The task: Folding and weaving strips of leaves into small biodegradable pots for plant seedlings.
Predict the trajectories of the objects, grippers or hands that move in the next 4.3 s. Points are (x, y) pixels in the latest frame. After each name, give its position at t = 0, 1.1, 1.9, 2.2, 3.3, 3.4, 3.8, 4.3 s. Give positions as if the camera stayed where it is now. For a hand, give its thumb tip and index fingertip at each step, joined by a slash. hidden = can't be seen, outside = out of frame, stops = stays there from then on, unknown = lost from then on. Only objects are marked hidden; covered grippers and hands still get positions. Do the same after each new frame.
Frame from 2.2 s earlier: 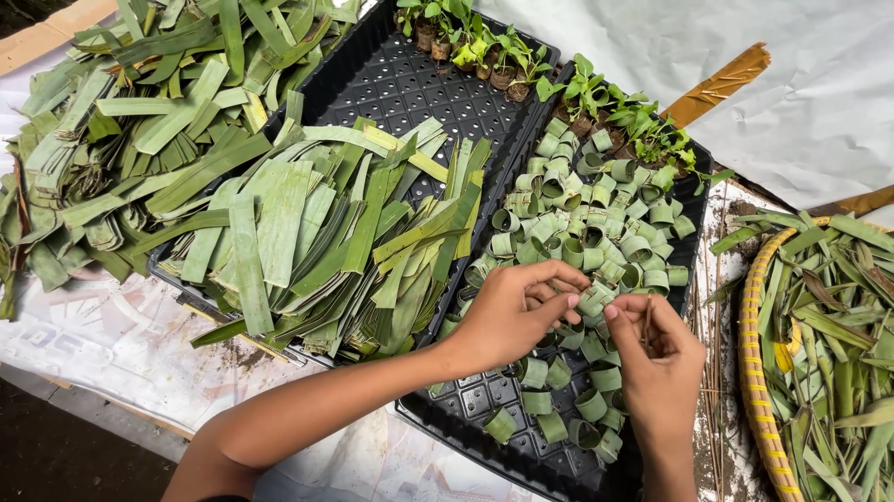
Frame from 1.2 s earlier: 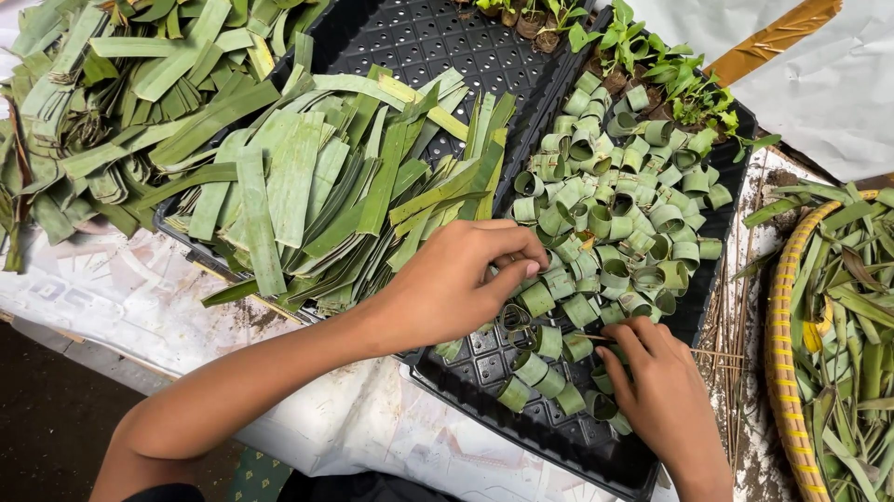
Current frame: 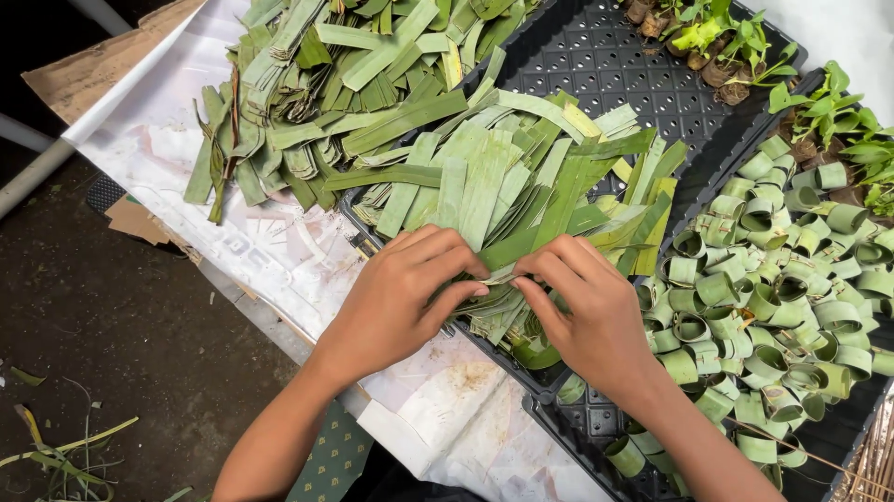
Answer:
green leaf strip for a ring pot: (500, 276) (623, 309) (775, 383) (854, 417) (861, 383) (848, 377) (807, 362) (820, 350)
long straight leaf strip with pale underside: (538, 237) (538, 207) stops
left hand: (487, 285)/(477, 282) (539, 309)/(542, 307) (745, 408)/(742, 405) (844, 421)/(829, 416) (836, 389)/(845, 392) (830, 382)/(828, 394) (811, 339)/(818, 358) (805, 335)/(811, 332)
right hand: (515, 279)/(521, 279) (694, 287)/(676, 264) (818, 372)/(843, 367) outside (867, 391)/outside (854, 385)/outside (803, 371)/(842, 361) (801, 400)/(851, 379)

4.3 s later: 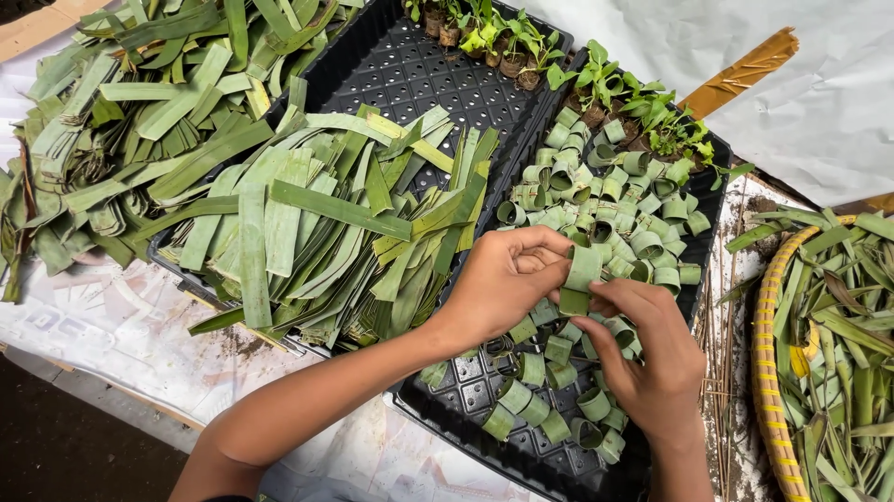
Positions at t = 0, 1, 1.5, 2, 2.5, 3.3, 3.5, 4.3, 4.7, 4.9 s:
green leaf strip for a ring pot: (581, 273) (628, 285) (615, 283) (622, 285) (605, 273) (612, 285) (611, 283) (597, 275) stops
thin brown pinning stick: hidden hidden hidden hidden (635, 368) (665, 367) (663, 347) (608, 305) (604, 293) hidden
left hand: (573, 264)/(577, 261) (609, 304)/(614, 285) (600, 296)/(606, 278) (610, 299)/(615, 287) (593, 289)/(596, 276) (598, 299)/(602, 289) (595, 300)/(602, 287) (591, 287)/(592, 281) (590, 289)/(590, 279) (591, 294)/(595, 285)
right hand: (576, 321)/(598, 290) (635, 297)/(631, 305) (617, 295)/(611, 303) (625, 298)/(618, 305) (675, 361)/(679, 349) (707, 380)/(705, 369) (690, 360)/(682, 357) (611, 316)/(601, 304) (615, 309)/(606, 291) (618, 312)/(606, 297)

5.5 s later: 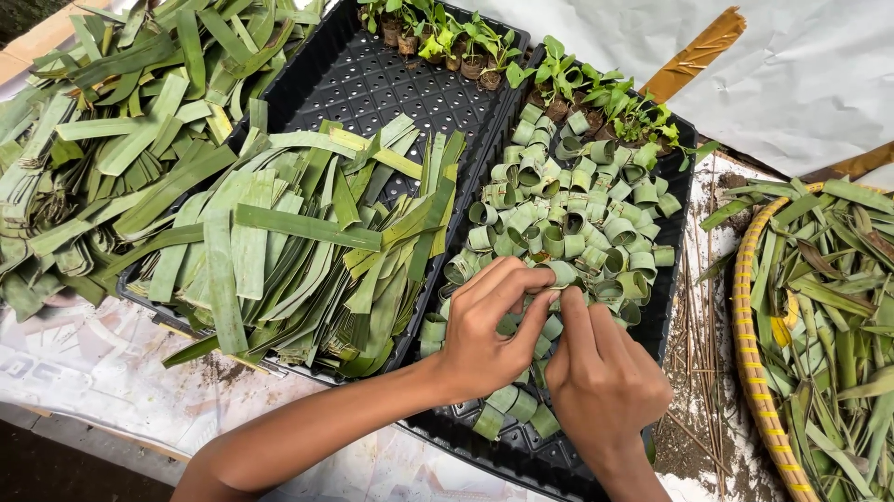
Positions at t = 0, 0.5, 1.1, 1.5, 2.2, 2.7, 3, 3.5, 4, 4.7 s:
green leaf strip for a ring pot: (562, 275) (566, 279) (570, 282) (561, 285) (554, 289) (567, 288) (566, 296) (576, 292) (563, 295) (570, 295)
left hand: (550, 290)/(552, 287) (551, 298)/(558, 296) (556, 303)/(563, 297) (549, 289)/(560, 280) (546, 282)/(556, 285) (563, 304)/(555, 300) (563, 315)/(555, 309) (571, 312)/(571, 293) (553, 312)/(554, 325) (560, 296)/(563, 305)
right hand: (572, 299)/(569, 291) (575, 304)/(573, 299) (583, 311)/(568, 317) (578, 310)/(574, 305) (564, 306)/(561, 309) (575, 310)/(570, 321) (569, 318)/(563, 333) (583, 316)/(574, 319) (571, 319)/(567, 331) (588, 315)/(584, 300)

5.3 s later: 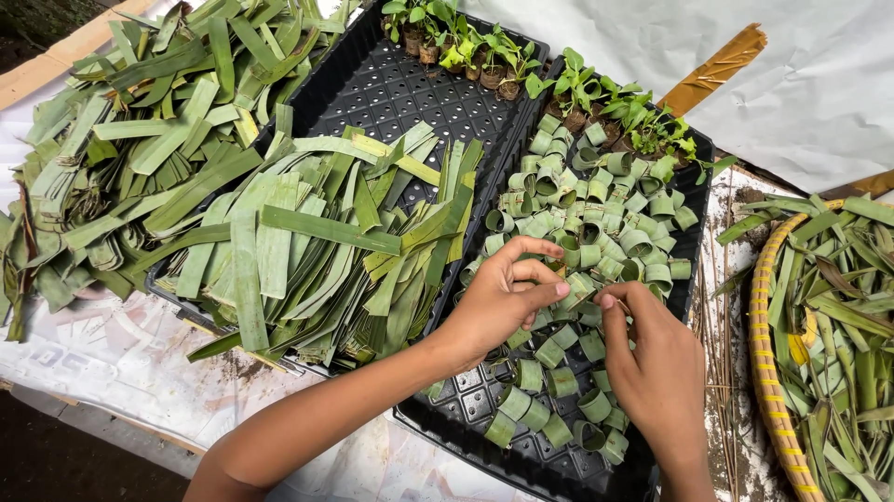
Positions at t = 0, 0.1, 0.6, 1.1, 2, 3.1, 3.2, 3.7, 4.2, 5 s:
green leaf strip for a ring pot: hidden hidden hidden hidden (255, 258) (456, 306) (474, 320) (548, 370) (547, 330) (535, 324)
thin brown pinning stick: (615, 307) (707, 373) hidden hidden (693, 375) stops
long straight leaf strip with pale underside: (331, 230) (331, 230) (331, 230) (315, 230) (319, 190) (359, 196) stops
left hand: (567, 286)/(564, 258) (555, 291)/(556, 262) (514, 305)/(540, 298) (376, 291)/(378, 229) (260, 259)/(244, 269) (418, 336)/(427, 324) (450, 353)/(456, 347) (560, 367)/(553, 359) (548, 331)/(546, 343) (521, 307)/(544, 294)
right hand: (610, 303)/(607, 318) (605, 306)/(610, 327) (579, 344)/(598, 335) (504, 297)/(516, 296) (336, 272)/(328, 229) (489, 294)/(506, 246) (506, 302)/(532, 249) (581, 336)/(582, 331) (557, 344)/(555, 322) (535, 336)/(544, 314)

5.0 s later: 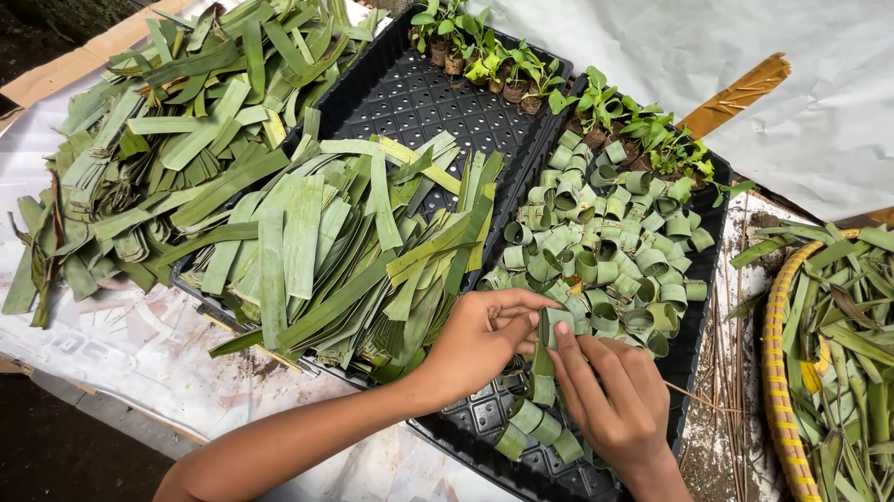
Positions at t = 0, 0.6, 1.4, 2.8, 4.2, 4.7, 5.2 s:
green leaf strip for a ring pot: (552, 337) (548, 321) (575, 316) (581, 303) (576, 295) (577, 287) (576, 299)
thin brown pinning stick: (694, 397) (694, 397) (694, 397) (572, 338) (689, 437) (671, 407) hidden
left hand: (538, 320)/(562, 308) (536, 309)/(558, 298) (569, 342)/(568, 321) (573, 312)/(577, 301) (567, 308)/(571, 303) (566, 300)/(572, 291) (569, 297)/(573, 297)
right hand: (552, 349)/(562, 328) (547, 361)/(579, 348) (579, 332)/(578, 342) (605, 349)/(595, 334) (585, 320)/(576, 324) (581, 308)/(578, 320) (586, 317)/(586, 323)

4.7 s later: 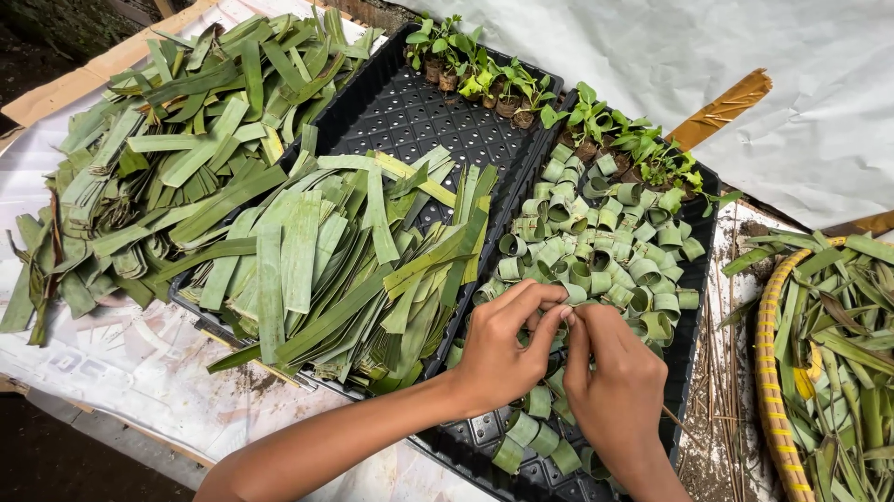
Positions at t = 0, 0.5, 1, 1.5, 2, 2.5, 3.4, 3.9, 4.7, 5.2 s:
green leaf strip for a ring pot: (571, 296) (571, 308) (577, 317) (563, 320) (563, 315) (562, 317) (570, 315) (569, 314) (581, 309) (603, 335)
thin brown pinning stick: (668, 414) hidden hidden hidden hidden hidden hidden hidden (597, 325) hidden
left hand: (561, 309)/(566, 300) (564, 306)/(568, 306) (568, 311)/(575, 312) (558, 313)/(565, 310) (558, 307)/(566, 308) (554, 304)/(566, 312) (572, 327)/(565, 312) (569, 338)/(556, 347) (569, 311)/(575, 306) (586, 347)/(602, 326)
right hand: (576, 317)/(573, 328) (581, 325)/(581, 331) (600, 339)/(594, 332) (586, 341)/(575, 332) (602, 333)/(585, 325) (576, 335)/(569, 336) (577, 334)/(568, 342) (578, 337)/(573, 351) (599, 332)/(601, 329) (625, 336)/(614, 340)

